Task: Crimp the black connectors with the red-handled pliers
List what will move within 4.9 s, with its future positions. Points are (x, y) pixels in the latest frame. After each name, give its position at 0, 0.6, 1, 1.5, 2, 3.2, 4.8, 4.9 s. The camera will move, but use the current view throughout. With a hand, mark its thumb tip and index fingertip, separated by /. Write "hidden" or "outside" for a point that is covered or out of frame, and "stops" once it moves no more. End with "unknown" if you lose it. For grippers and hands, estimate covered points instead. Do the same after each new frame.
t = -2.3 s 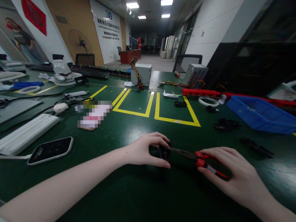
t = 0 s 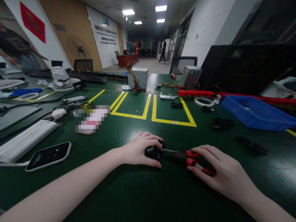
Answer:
red-handled needle-nose pliers: (189, 158) (190, 158) (192, 158) (193, 156) (192, 160) (195, 160) hidden (195, 158)
black plastic connector: (154, 152) (154, 150) (155, 150) (157, 149) (158, 153) (158, 158) (160, 153) (161, 153)
left hand: (161, 169)/(162, 152) (160, 169)/(162, 151) (159, 169)/(164, 150) (167, 167)/(167, 141) (166, 173)/(168, 138) (168, 181)/(171, 146) (170, 178)/(167, 151) (171, 178)/(167, 150)
right hand: (191, 165)/(191, 151) (192, 166)/(191, 150) (193, 166)/(192, 150) (193, 164)/(192, 151) (194, 169)/(193, 152) (197, 166)/(196, 148) unknown

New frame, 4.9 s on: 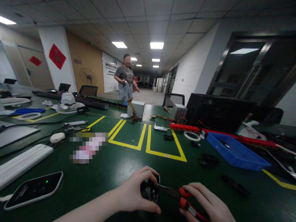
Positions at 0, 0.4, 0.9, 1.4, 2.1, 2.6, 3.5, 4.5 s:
left hand: (160, 220)/(157, 186) (160, 215)/(158, 182) (160, 211)/(159, 186) (157, 218)/(156, 189) outside/(160, 187) (149, 189)/(155, 181) (150, 196)/(154, 195) (151, 198)/(155, 196)

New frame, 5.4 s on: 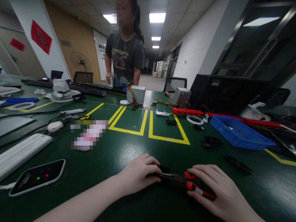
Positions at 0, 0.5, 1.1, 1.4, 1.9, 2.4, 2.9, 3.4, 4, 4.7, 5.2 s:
red-handled needle-nose pliers: (188, 181) (186, 179) (183, 179) (184, 178) (185, 180) (187, 178) (186, 180) (187, 179) (187, 182) (184, 177) (190, 171)
black plastic connector: (158, 172) (159, 171) (156, 173) (155, 173) (155, 176) (154, 174) (154, 175) (153, 174) (153, 177) (153, 174) (154, 173)
left hand: (158, 180)/(162, 176) (161, 181)/(163, 159) (166, 197)/(162, 162) (159, 196)/(162, 161) (157, 197)/(165, 161) (158, 194)/(164, 161) (161, 199)/(164, 161) (162, 196)/(164, 160) (163, 197)/(162, 166) (162, 195)/(163, 163) (163, 194)/(163, 160)
right hand: (191, 188)/(188, 171) (190, 186)/(186, 170) (186, 186)/(183, 169) (187, 185)/(184, 169) (188, 186)/(184, 169) (191, 185)/(188, 166) (189, 187)/(186, 168) (189, 187)/(185, 170) (189, 190)/(186, 172) (193, 182)/(183, 167) (193, 175)/(189, 167)

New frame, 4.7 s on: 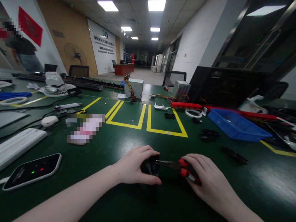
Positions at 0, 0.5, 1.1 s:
red-handled needle-nose pliers: (182, 168) (188, 162) (180, 153)
left hand: (160, 185)/(161, 155) (161, 184)/(161, 152) (159, 182)/(158, 145)
right hand: (191, 172)/(182, 158) (191, 166)/(187, 158) (176, 152)/(173, 146)

